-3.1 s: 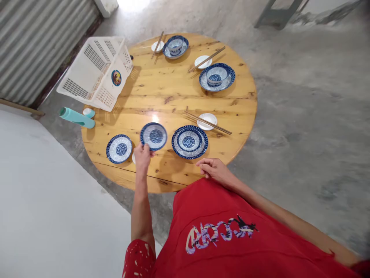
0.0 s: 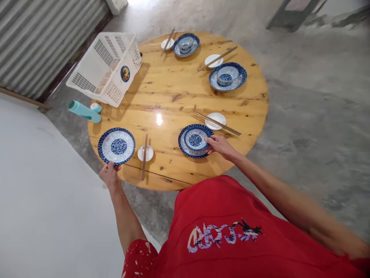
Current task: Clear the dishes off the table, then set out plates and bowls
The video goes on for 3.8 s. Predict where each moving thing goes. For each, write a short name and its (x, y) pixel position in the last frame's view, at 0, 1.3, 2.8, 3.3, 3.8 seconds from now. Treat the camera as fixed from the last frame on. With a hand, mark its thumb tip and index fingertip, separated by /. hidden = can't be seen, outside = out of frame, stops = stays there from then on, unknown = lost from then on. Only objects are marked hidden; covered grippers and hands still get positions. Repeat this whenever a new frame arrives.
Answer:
small blue patterned bowl: (196, 140) (254, 149) (229, 161) (237, 168) (311, 149)
blue-rimmed patterned plate: (117, 147) hidden (197, 140) (196, 139) (211, 134)
small blue patterned bowl: (196, 144) (256, 152) (229, 164) (237, 171) (321, 150)
right hand: (201, 139)/(206, 142) (255, 157)/(255, 159) (233, 168)/(232, 172) (240, 174)/(240, 179) (313, 154)/(311, 164)

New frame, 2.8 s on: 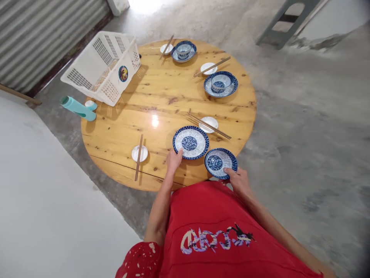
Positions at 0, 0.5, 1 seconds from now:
small blue patterned bowl: (220, 163) (227, 170) (291, 154)
blue-rimmed patterned plate: (191, 143) (190, 142) (200, 138)
small blue patterned bowl: (220, 166) (226, 173) (290, 157)
left hand: (181, 150)/(179, 153) (181, 149)/(183, 150) (198, 147)/(194, 151)
right hand: (223, 170)/(223, 173) (230, 176)/(230, 181) (293, 159)/(291, 167)

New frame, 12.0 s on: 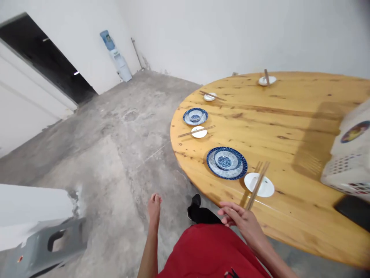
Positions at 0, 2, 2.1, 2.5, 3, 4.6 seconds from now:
small blue patterned bowl: (195, 116) hidden (215, 114) (231, 147) (230, 161) (230, 197)
blue-rimmed patterned plate: (195, 117) (195, 117) (195, 117) (195, 117) (195, 117) (206, 101)
small blue patterned bowl: (226, 161) (226, 161) (226, 161) (226, 161) (227, 166) (226, 200)
right hand: (222, 205)/(220, 205) (214, 165)/(213, 172) (218, 166)/(217, 173) (237, 162)/(238, 168) (237, 165)/(244, 169) (224, 196)/(218, 199)

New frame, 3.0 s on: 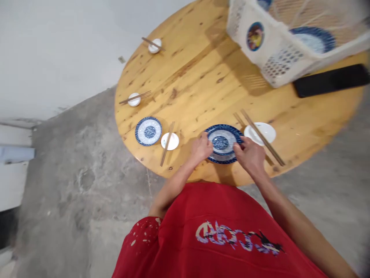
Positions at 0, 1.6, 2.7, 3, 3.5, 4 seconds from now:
small blue patterned bowl: (221, 142) (269, 176) (269, 176) (268, 176) (282, 176) (308, 180)
blue-rimmed patterned plate: (149, 131) (142, 118) (213, 137) stops
small blue patterned bowl: (223, 147) (266, 179) (263, 177) (262, 177) (274, 177) (299, 180)
right hand: (234, 143)/(237, 137) (269, 183)/(267, 190) unknown

